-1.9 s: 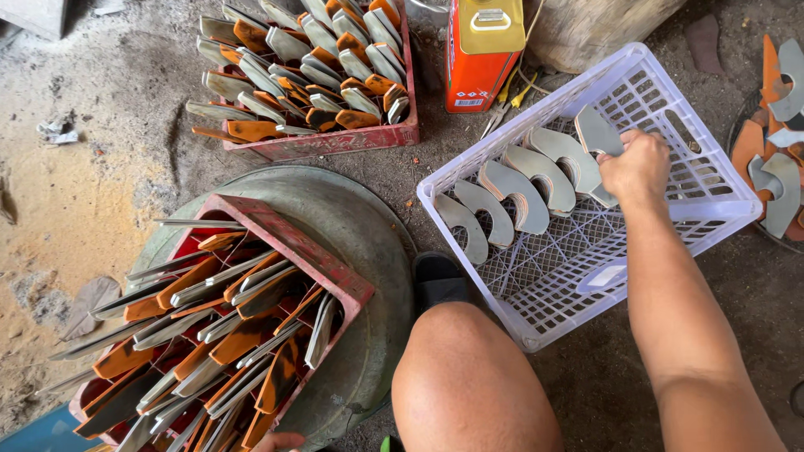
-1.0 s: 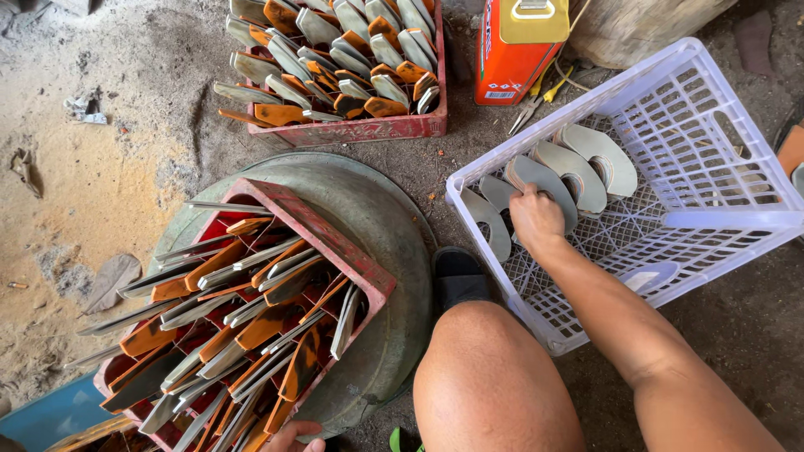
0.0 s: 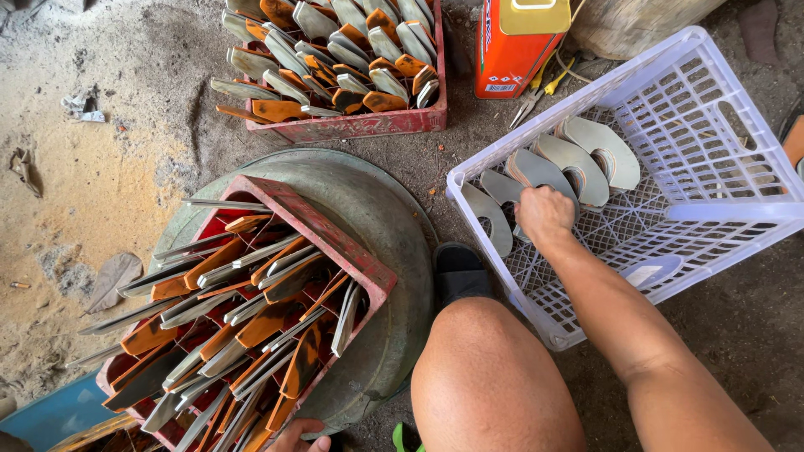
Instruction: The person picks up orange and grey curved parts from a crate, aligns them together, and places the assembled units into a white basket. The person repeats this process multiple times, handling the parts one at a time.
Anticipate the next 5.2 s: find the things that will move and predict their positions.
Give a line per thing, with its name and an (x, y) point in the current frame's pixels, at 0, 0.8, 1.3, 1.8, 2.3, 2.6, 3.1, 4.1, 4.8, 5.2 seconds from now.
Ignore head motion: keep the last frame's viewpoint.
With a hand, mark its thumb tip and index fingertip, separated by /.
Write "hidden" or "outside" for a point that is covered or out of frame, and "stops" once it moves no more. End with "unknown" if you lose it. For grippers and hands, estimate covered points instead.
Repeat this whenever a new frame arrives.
grey and orange curved stack: (543, 175) (532, 177) (354, 412) outside hidden hidden hidden hidden hidden hidden
left hand: (332, 415)/(319, 416) (328, 437)/(315, 431) outside outside outside outside outside outside outside outside/(201, 441)
right hand: (517, 207)/(530, 205) (509, 205)/(528, 201) (543, 194)/(569, 195) unknown

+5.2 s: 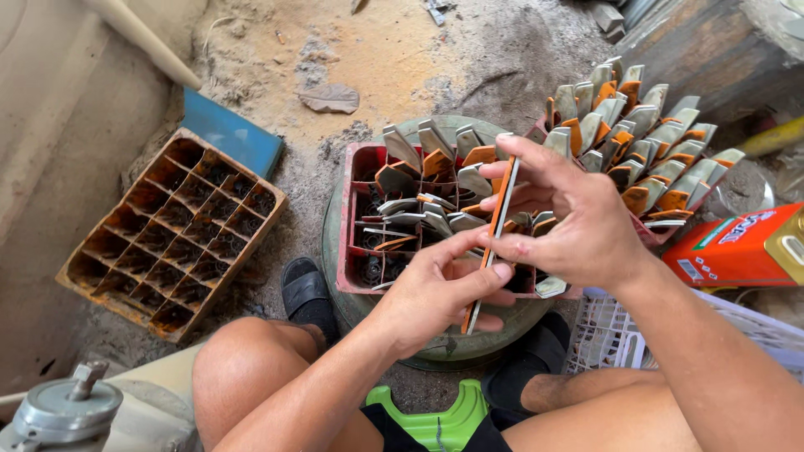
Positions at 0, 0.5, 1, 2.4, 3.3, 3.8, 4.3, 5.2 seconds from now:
orange and grey curved pair: (494, 236) (500, 229) (493, 231) (478, 229) (509, 226) (497, 242) (490, 206) (520, 167)
left hand: (500, 271)/(504, 237) (502, 263)/(510, 256) (499, 265)/(509, 259) (452, 214)/(484, 262) (513, 280)/(523, 232) (472, 215)/(497, 270) (443, 190)/(463, 251) (399, 274)/(388, 277)
right hand: (493, 242)/(499, 138) (508, 196)/(491, 161) (497, 197)/(485, 160) (497, 254)/(506, 122) (518, 242)/(505, 137) (580, 142)/(524, 187) (593, 96)/(501, 157) (517, 176)/(517, 140)

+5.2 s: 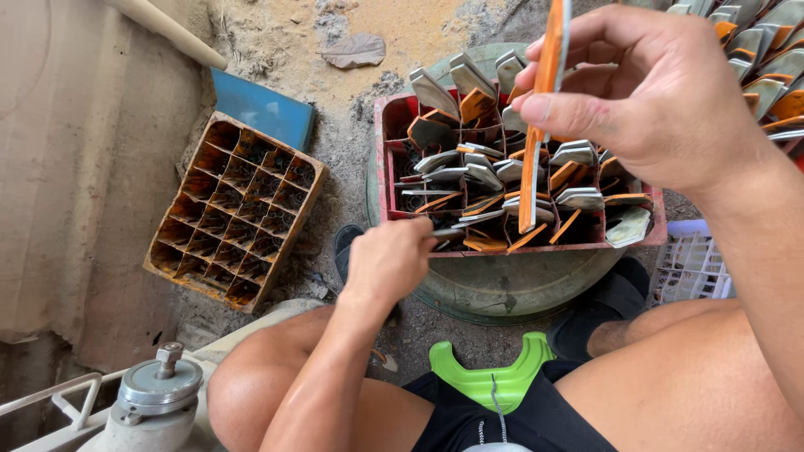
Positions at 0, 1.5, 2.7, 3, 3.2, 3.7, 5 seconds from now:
orange and grey curved pair: (543, 100) (547, 171) (532, 178) (531, 168) (527, 179) (523, 184) (530, 158)
grey curved part: (446, 234) (528, 164) (521, 174) (523, 168) (520, 179) (516, 184) (523, 158)
left hand: (429, 237)/(418, 241) (525, 204)/(514, 156) (516, 195)/(519, 171) (528, 205)/(510, 158) (528, 211)/(507, 177) (525, 219)/(524, 201) (464, 165)/(520, 200)
right hand: (538, 112)/(537, 66) (553, 157)/(525, 108) (529, 169)/(511, 125) (532, 147)/(515, 112) (526, 172)/(524, 75) (519, 206)/(505, 84) (593, 30)/(545, 69)

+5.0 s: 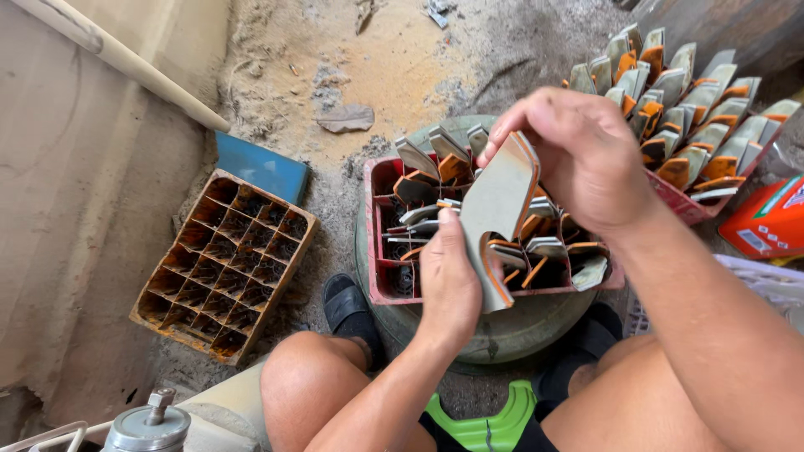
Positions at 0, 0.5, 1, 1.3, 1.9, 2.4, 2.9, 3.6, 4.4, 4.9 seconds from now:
orange and grey curved pair: (500, 207) (509, 262) (501, 256) (492, 207) (472, 214) (498, 210) (506, 259) (569, 177) (699, 346) (718, 340)
grey curved part: (495, 207) (509, 269) (496, 257) (490, 207) (469, 214) (492, 209) (502, 259) (569, 177) (699, 346) (718, 340)
left hand: (447, 213)/(496, 243) (436, 259)/(438, 283) (473, 240)/(501, 300) (435, 210)/(483, 244) (410, 204)/(483, 244) (453, 200)/(486, 246) (485, 232)/(504, 292) (492, 235)/(519, 251) (416, 268)/(419, 276) (421, 273)/(417, 275)
right hand: (537, 113)/(506, 139) (627, 132)/(589, 161) (516, 126)/(503, 210) (571, 100)/(494, 169) (524, 68)/(498, 144) (589, 45)/(519, 164) (516, 109)/(510, 200) (608, 219)/(622, 201) (701, 360)/(726, 357) (673, 353)/(693, 354)

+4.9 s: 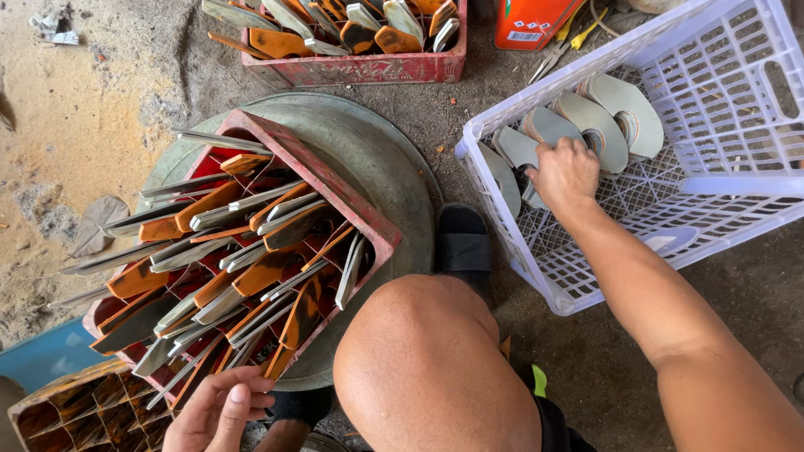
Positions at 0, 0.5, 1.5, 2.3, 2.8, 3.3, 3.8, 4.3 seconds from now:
orange and grey curved pair: (553, 132) (556, 132) (557, 131) (560, 131) (542, 114) hidden hidden hidden
grey curved part: (553, 132) (556, 132) (557, 131) (560, 131) (542, 114) hidden hidden hidden
left hand: (240, 386)/(251, 374) (258, 385)/(264, 372) (266, 378)/(269, 371) (273, 377)/(272, 369) (262, 430)/(268, 395) outside outside outside/(147, 439)
right hand: (531, 175)/(545, 161) (530, 172)/(548, 165) (531, 171)/(548, 164) (532, 173)/(549, 164) (530, 157)/(551, 145) (266, 205)/(266, 176) (163, 420)/(159, 412) (195, 425)/(183, 417)

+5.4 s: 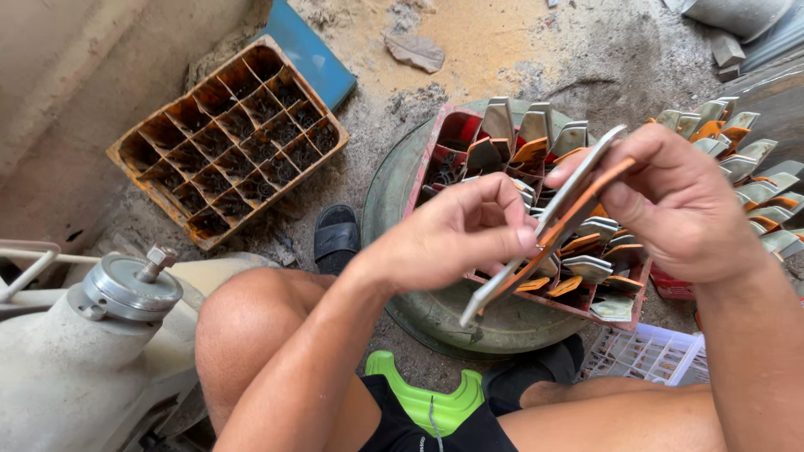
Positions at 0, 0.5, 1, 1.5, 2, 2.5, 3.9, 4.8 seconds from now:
grey curved part: (546, 220) (548, 178) (609, 167) (624, 182) (623, 185) (620, 189) (615, 206) (624, 249)
orange curved part: (563, 226) (657, 208) (632, 193) (642, 195) (636, 200) (632, 202) (629, 209) (637, 252)
left hand: (531, 235)/(522, 228) (547, 197)/(543, 172) (582, 207)/(584, 180) (597, 217)/(599, 191) (595, 219)/(598, 194) (597, 219)/(598, 197) (603, 247)/(597, 237) (591, 234)/(600, 288)
right hand: (608, 188)/(608, 172) (702, 123)/(671, 98) (674, 159)/(658, 109) (682, 163)/(648, 112) (677, 166)/(643, 114) (667, 174)/(636, 118) (605, 218)/(657, 98) (766, 104)/(664, 169)

